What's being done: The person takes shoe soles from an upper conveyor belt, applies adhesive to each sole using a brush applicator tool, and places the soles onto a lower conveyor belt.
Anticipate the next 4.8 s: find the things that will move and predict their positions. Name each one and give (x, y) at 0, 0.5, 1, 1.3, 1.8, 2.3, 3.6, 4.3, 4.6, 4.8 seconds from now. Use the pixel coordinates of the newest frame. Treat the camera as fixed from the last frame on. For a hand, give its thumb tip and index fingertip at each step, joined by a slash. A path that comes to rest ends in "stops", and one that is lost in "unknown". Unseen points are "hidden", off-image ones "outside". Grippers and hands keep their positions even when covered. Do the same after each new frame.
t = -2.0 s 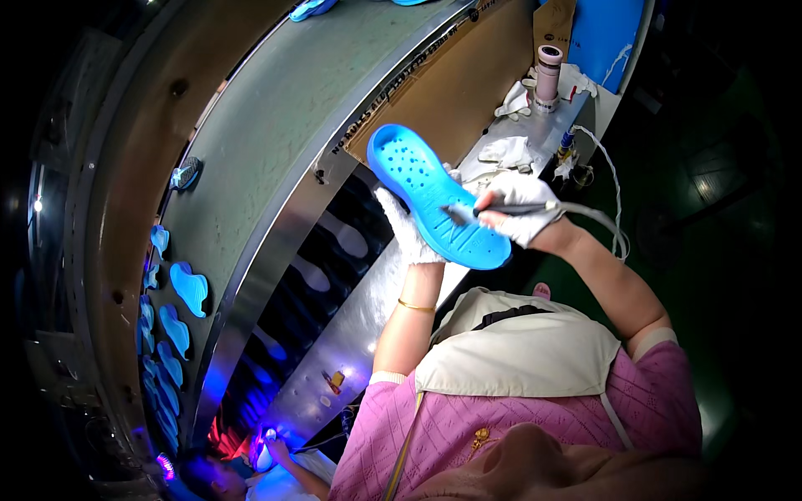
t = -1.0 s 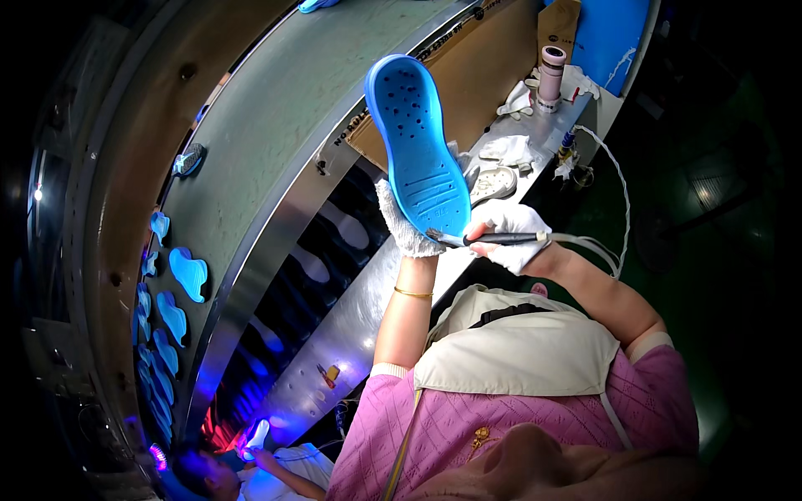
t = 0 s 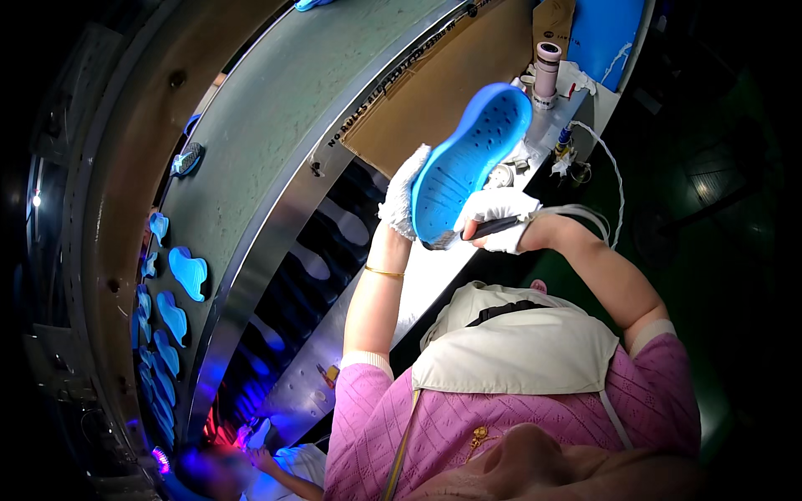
brush applicator with hose: (486, 228) (505, 212) (493, 211) (508, 182) (503, 230) (525, 258) (583, 254) (511, 225) (499, 214) (504, 220)
blue shoe sole: (466, 163) (473, 194) (472, 194) (459, 222) (439, 229) (420, 199) (423, 41) stops
blue shoe sole: (189, 272) (189, 272) (189, 272) (189, 272) (189, 272) (189, 272) (331, 205) (459, 272) (484, 257) (476, 255)
left hand: (419, 148)/(444, 154) (441, 170)/(458, 179) (427, 186)/(468, 191) (421, 214)/(469, 211) (401, 229)/(444, 225) (377, 197)/(426, 189) (227, 201)/(269, 200) (395, 226)/(452, 208) (420, 230)/(464, 203) (413, 223)/(456, 204)
right hand: (480, 244)/(476, 236) (492, 235)/(487, 229) (478, 224)/(479, 219) (499, 194)/(499, 187) (494, 227)/(490, 222) (511, 265)/(510, 258) (571, 258)/(573, 249) (495, 228)/(499, 218) (475, 217)/(479, 205) (484, 222)/(490, 209)

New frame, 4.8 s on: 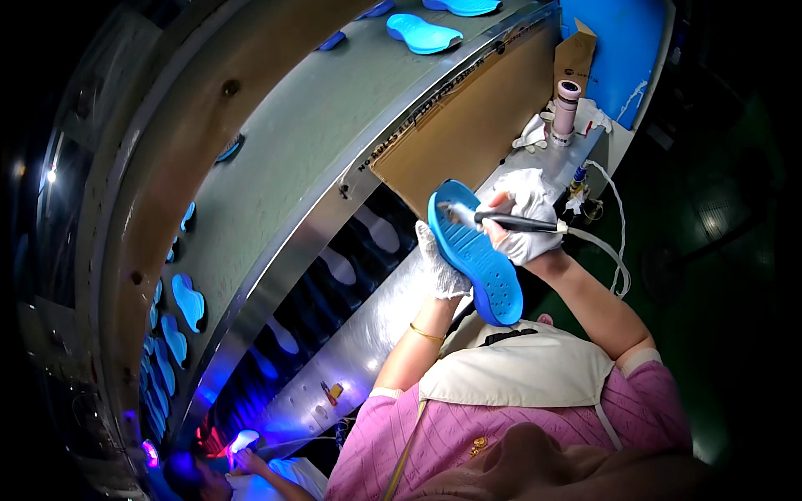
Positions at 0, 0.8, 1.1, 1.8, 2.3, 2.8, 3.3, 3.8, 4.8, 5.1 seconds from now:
brush applicator with hose: (504, 220) (533, 269) (503, 260) (504, 235) (504, 219) (500, 214) (528, 180) (517, 159) (496, 233) (523, 189)
blue shoe sole: (476, 256) (494, 237) (437, 205) (382, 175) (445, 154) (453, 167) (414, 126) (467, 197) (442, 183) (446, 175)
left hand: (413, 224)/(455, 205) (455, 217)/(502, 215) (384, 210)/(454, 176) (332, 216)/(401, 139) (392, 151)/(460, 136) (445, 125)/(460, 140) (359, 117)/(423, 106) (432, 181)/(471, 172) (386, 165)/(437, 147) (383, 176)/(441, 143)
right hand: (484, 222)/(490, 209) (518, 273)/(521, 263) (488, 260)/(488, 254) (487, 249)/(487, 237) (490, 241)/(488, 230) (488, 229)/(484, 222) (511, 200)/(516, 189) (495, 162)/(505, 149) (487, 238)/(486, 226) (502, 197)/(503, 189)

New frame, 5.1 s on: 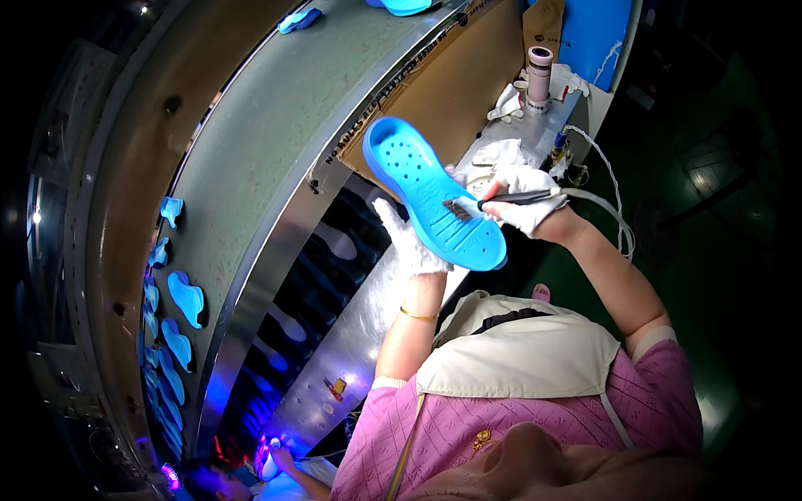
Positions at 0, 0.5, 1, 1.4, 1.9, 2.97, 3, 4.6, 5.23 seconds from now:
brush applicator with hose: (506, 199) (499, 226) (491, 237) (498, 240) (497, 237) (496, 257) (498, 246) (553, 160) (513, 180)
blue shoe sole: (430, 198) (413, 165) (412, 160) (408, 155) (466, 175) (442, 174) (442, 175) (346, 28) (369, 17)
left hand: (375, 204)/(426, 167) (374, 205)/(418, 156) (371, 189)/(425, 153) (365, 179)/(417, 147) (417, 162)/(444, 169) (399, 185)/(445, 168) (399, 187)/(444, 170) (385, 36)/(355, 29) (209, 302)/(194, 292)
right hand: (488, 210)/(487, 202) (481, 232)/(482, 227) (478, 253)/(477, 245) (485, 251)/(485, 245) (487, 257)/(483, 247) (480, 257)/(479, 253) (478, 260)/(478, 255) (523, 169)/(522, 160) (492, 195)/(490, 184)

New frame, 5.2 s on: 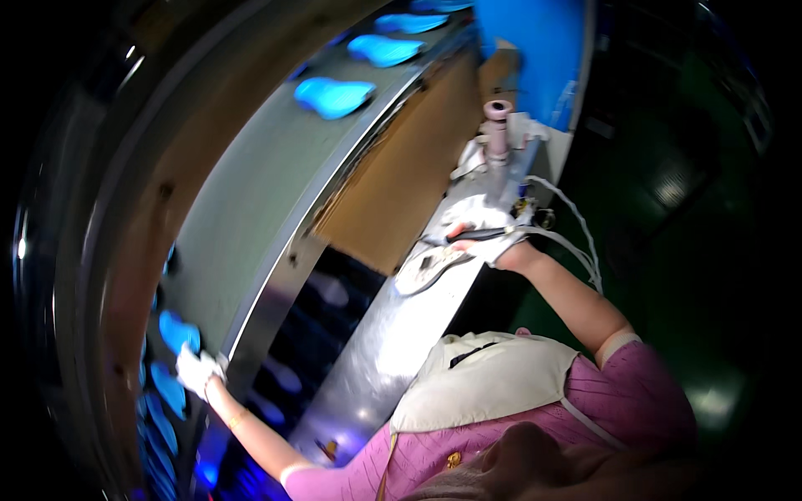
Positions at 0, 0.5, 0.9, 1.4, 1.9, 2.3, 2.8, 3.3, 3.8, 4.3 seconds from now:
brush applicator with hose: (474, 234) (471, 236) (468, 253) (447, 261) (452, 285) (466, 312) (472, 290) (461, 307) (472, 296) (461, 283)
blue shoe sole: (179, 334) (232, 354) (405, 307) (446, 292) (430, 298) (429, 300) (410, 278) (358, 269) (393, 251) (417, 258)
left hand: (203, 349)/(188, 339) (156, 388)/(184, 383) (341, 282)/(389, 251) (389, 270)/(423, 245) (366, 279)/(406, 254) (364, 276)/(401, 252) (369, 288)/(414, 258) (326, 300)/(374, 234) (358, 269)/(410, 232) (402, 225)/(418, 232)
right hand: (456, 249)/(454, 240) (457, 248)/(456, 237) (453, 260)/(456, 249) (431, 260)/(435, 252) (437, 292)/(435, 284) (452, 316)/(453, 307) (460, 305)/(460, 301) (449, 313)/(449, 308) (464, 316)/(464, 303) (455, 303)/(454, 299)

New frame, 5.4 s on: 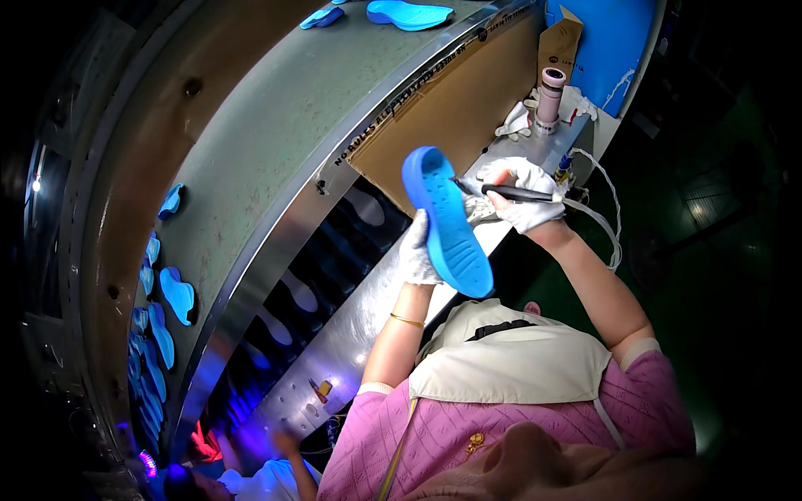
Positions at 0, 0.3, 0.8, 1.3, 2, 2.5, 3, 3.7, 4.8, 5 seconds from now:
brush applicator with hose: (506, 192) (493, 227) (476, 272) (500, 227) (483, 273) (488, 267) (483, 268) (523, 240) (492, 234) (510, 229)
blue shoe sole: (447, 223) (461, 236) (435, 222) (431, 222) (414, 186) (408, 180) (448, 183) (476, 230) (463, 204) (460, 210)
left hand: (417, 210)/(453, 196) (417, 214)/(453, 202) (387, 209)/(431, 188) (373, 217)/(425, 187) (373, 217)/(422, 173) (365, 203)/(423, 168) (395, 178)/(441, 173) (445, 197)/(465, 208) (416, 211)/(452, 200) (412, 214)/(463, 202)
right hand: (489, 197)/(495, 189) (473, 230)/(476, 216) (466, 268)/(461, 253) (482, 239)/(484, 230) (469, 276)/(472, 266) (474, 275)/(474, 269) (474, 272)/(475, 269) (514, 261)/(508, 256) (474, 233)/(473, 224) (493, 234)/(490, 226)

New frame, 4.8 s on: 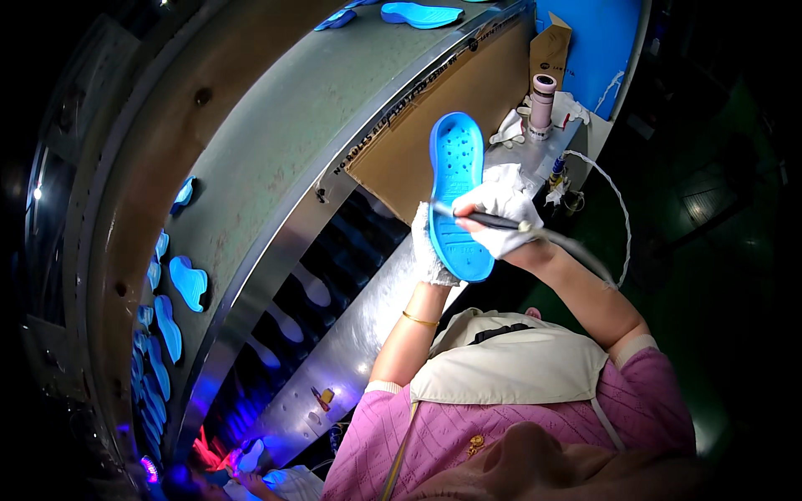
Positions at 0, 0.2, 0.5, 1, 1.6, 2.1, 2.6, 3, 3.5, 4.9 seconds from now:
brush applicator with hose: (484, 219) (500, 216) (526, 140) (503, 197) (544, 205) (532, 203) (489, 220) (505, 210) (488, 203) (498, 272)
blue shoe sole: (457, 197) (455, 202) (471, 214) (449, 202) (392, 123) (373, 42) stops
blue shoe sole: (188, 282) (188, 282) (188, 282) (188, 282) (188, 282) (188, 282) (194, 277) (305, 292) (443, 267) (444, 263)
left hand: (416, 205)/(449, 195) (412, 207)/(458, 197) (429, 207)/(486, 201) (417, 200)/(462, 195) (353, 121)/(403, 105) (301, 169)/(278, 142) (216, 290)/(209, 291) (188, 264)/(229, 292) (372, 225)/(431, 197) (395, 261)/(446, 244)
right hand: (467, 219)/(466, 211) (485, 221)/(482, 214) (507, 149)/(507, 142) (496, 197)/(494, 193) (530, 214)/(534, 209) (521, 209)/(525, 198) (479, 230)/(477, 218) (491, 216)/(493, 206) (471, 207)/(476, 195) (482, 277)/(482, 269)

